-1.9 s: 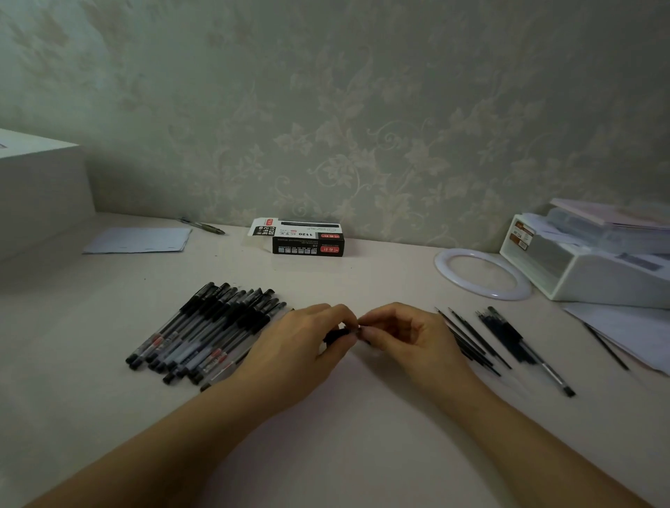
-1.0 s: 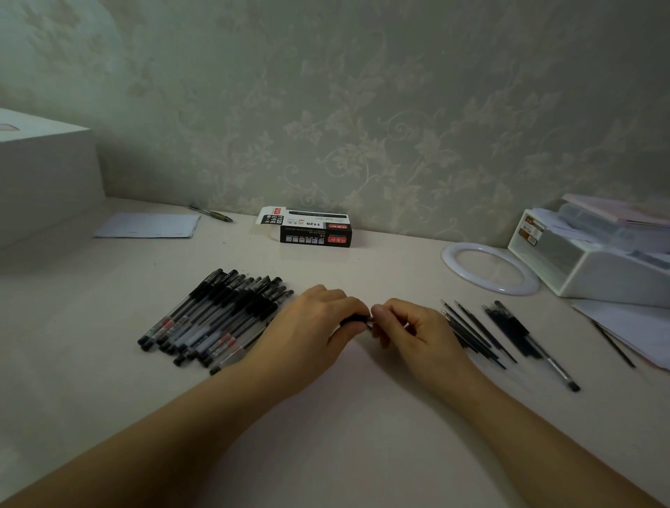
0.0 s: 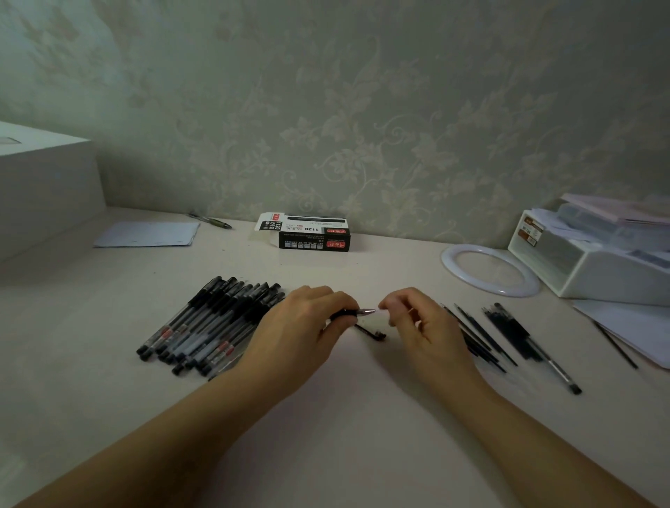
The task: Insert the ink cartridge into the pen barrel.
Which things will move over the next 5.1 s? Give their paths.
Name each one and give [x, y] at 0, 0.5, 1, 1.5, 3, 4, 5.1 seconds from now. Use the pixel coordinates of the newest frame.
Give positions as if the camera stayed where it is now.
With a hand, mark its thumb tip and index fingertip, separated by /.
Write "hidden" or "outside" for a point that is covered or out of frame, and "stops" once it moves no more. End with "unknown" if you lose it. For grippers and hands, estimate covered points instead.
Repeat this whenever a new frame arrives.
black gel pen with clear barrel: [343, 313] [325, 316] [338, 323] [341, 326] [264, 364] [264, 364] hidden
clear pen cap with black clip: [371, 332] [371, 324] [371, 325] [372, 331] [311, 334] hidden hidden
black gel pen with clear barrel: [538, 350] [538, 350] [538, 350] [538, 350] [538, 350] [520, 297] [344, 322]
clear pen cap with black clip: [502, 311] [502, 311] [502, 311] [502, 311] [502, 311] [513, 284] [366, 318]
left hand: [357, 312]/[360, 308] [339, 311]/[346, 309] [355, 320]/[359, 320] [356, 324]/[362, 325] [257, 277]/[249, 268] [340, 322]/[345, 317] [363, 323]/[345, 326]
right hand: [385, 301]/[380, 314] [374, 327]/[375, 324] [366, 332]/[360, 326] [364, 336]/[359, 329] [379, 320]/[371, 311] [520, 296]/[520, 301] [365, 319]/[361, 323]

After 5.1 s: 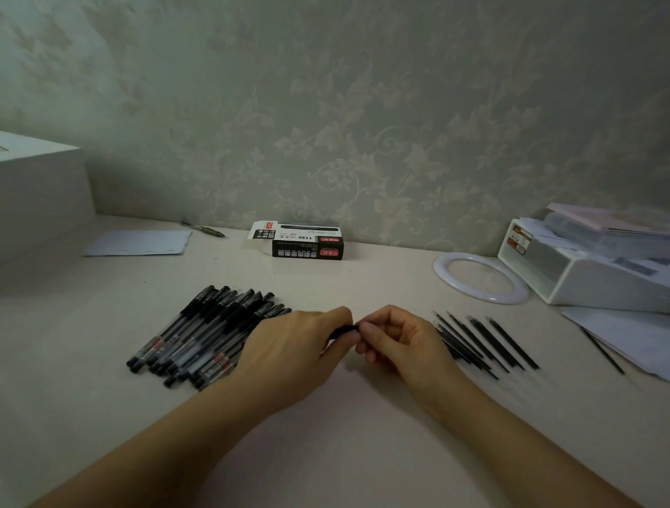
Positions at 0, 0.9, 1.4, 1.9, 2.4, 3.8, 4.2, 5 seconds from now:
black gel pen with clear barrel: [339, 332] [323, 309] [342, 330] [341, 329] [341, 336] [334, 321] [337, 321] [325, 307]
silver cone pen tip: hidden [340, 302] [358, 330] [358, 330] [359, 336] hidden [355, 351] [354, 349]
thin black ink cartridge: hidden hidden hidden hidden hidden [352, 315] [356, 312] [445, 316]
left hand: [357, 332]/[340, 335] [334, 309]/[319, 311] [357, 330]/[350, 329] [356, 331]/[354, 329] [356, 339]/[355, 333] [342, 318]/[354, 306] [340, 324]/[361, 305] [330, 309]/[341, 290]
right hand: [359, 328]/[356, 332] [379, 338]/[377, 336] [362, 324]/[359, 343] [361, 324]/[359, 327] [357, 331]/[359, 337] [358, 341]/[359, 341] [356, 337]/[355, 329] [465, 282]/[457, 286]

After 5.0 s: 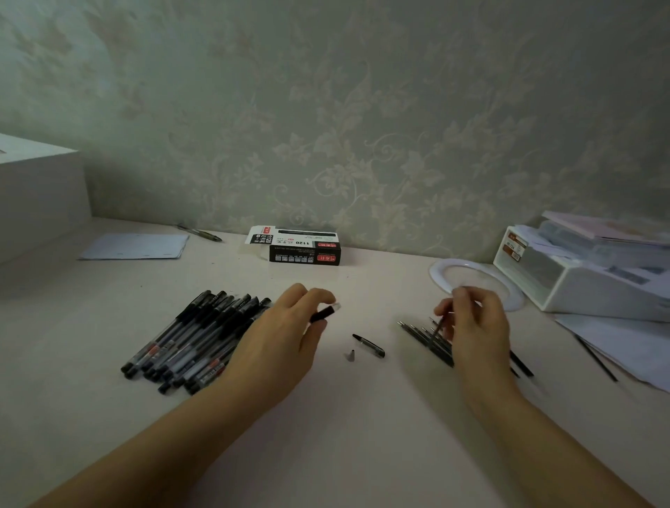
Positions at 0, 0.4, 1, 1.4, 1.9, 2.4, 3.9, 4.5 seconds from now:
black gel pen with clear barrel: [321, 314] [266, 304] [276, 321] [277, 325] [307, 321] [325, 322] [322, 325] [328, 328]
thin black ink cartridge: [441, 324] [401, 335] [396, 348] [396, 348] hidden hidden hidden hidden
thin black ink cartridge: hidden [282, 337] [284, 330] [287, 331] [313, 330] [332, 330] [381, 314] [352, 321]
left hand: [326, 316]/[337, 296] [272, 298]/[269, 300] [284, 325]/[276, 317] [277, 320]/[267, 330] [311, 317]/[302, 321] [340, 323]/[334, 320] [338, 322]/[340, 324] [345, 328]/[348, 324]
right hand: [460, 289]/[453, 293] [405, 333]/[402, 332] [402, 329]/[398, 327] [396, 334]/[396, 327] [391, 340]/[389, 327] [370, 321]/[366, 314] [410, 301]/[396, 310] [346, 357]/[346, 350]

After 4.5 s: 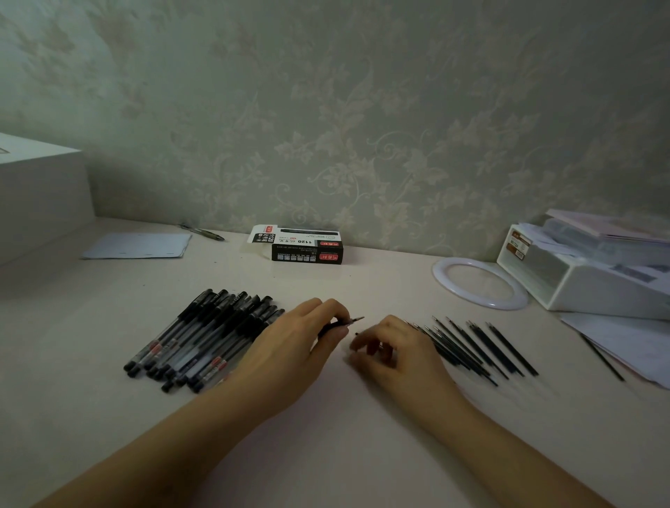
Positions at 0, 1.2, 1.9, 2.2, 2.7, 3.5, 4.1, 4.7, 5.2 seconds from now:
black gel pen with clear barrel: [331, 327] [344, 333] [342, 338] [342, 339] [340, 336] [340, 336] [344, 338] [332, 316] [298, 303]
clear pen cap with black clip: [359, 336] [359, 336] [359, 336] [359, 336] [359, 336] [359, 336] [359, 336] [359, 336] [371, 343]
silver cone pen tip: [353, 355] [360, 334] [362, 337] [361, 338] [358, 334] [359, 335] [365, 335] [359, 309] [324, 290]
left hand: [348, 326]/[351, 322] [354, 333]/[363, 326] [355, 338]/[365, 330] [356, 339]/[366, 333] [354, 337]/[363, 330] [356, 338]/[362, 332] [360, 337]/[363, 338] [345, 317]/[344, 312] [313, 299]/[313, 300]
right hand: [349, 356]/[349, 348] [360, 331]/[360, 331] [364, 325]/[360, 345] [364, 324]/[362, 350] [360, 329]/[358, 337] [360, 331]/[358, 345] [366, 326]/[366, 348] [385, 310]/[374, 322] [365, 343]/[369, 341]

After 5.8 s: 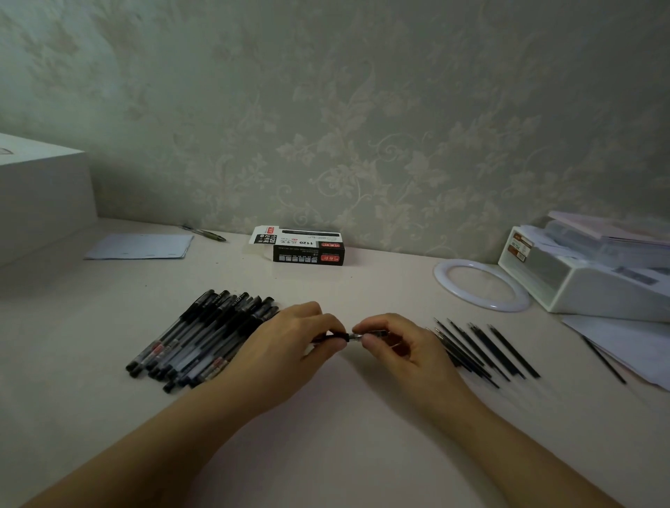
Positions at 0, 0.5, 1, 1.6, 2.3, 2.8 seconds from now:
black gel pen with clear barrel: [329, 337] [338, 339] [340, 340] [311, 316] [229, 390] [220, 390]
clear pen cap with black clip: [370, 335] [366, 340] [368, 341] [329, 302] hidden hidden
left hand: [346, 337]/[351, 331] [352, 338]/[346, 340] [358, 338]/[353, 341] [316, 313]/[314, 306] [310, 333]/[329, 323] [336, 336]/[341, 317]
right hand: [363, 337]/[352, 332] [363, 341]/[357, 339] [364, 342]/[359, 340] [373, 325]/[372, 316] [371, 331]/[367, 324] [373, 333]/[369, 327]

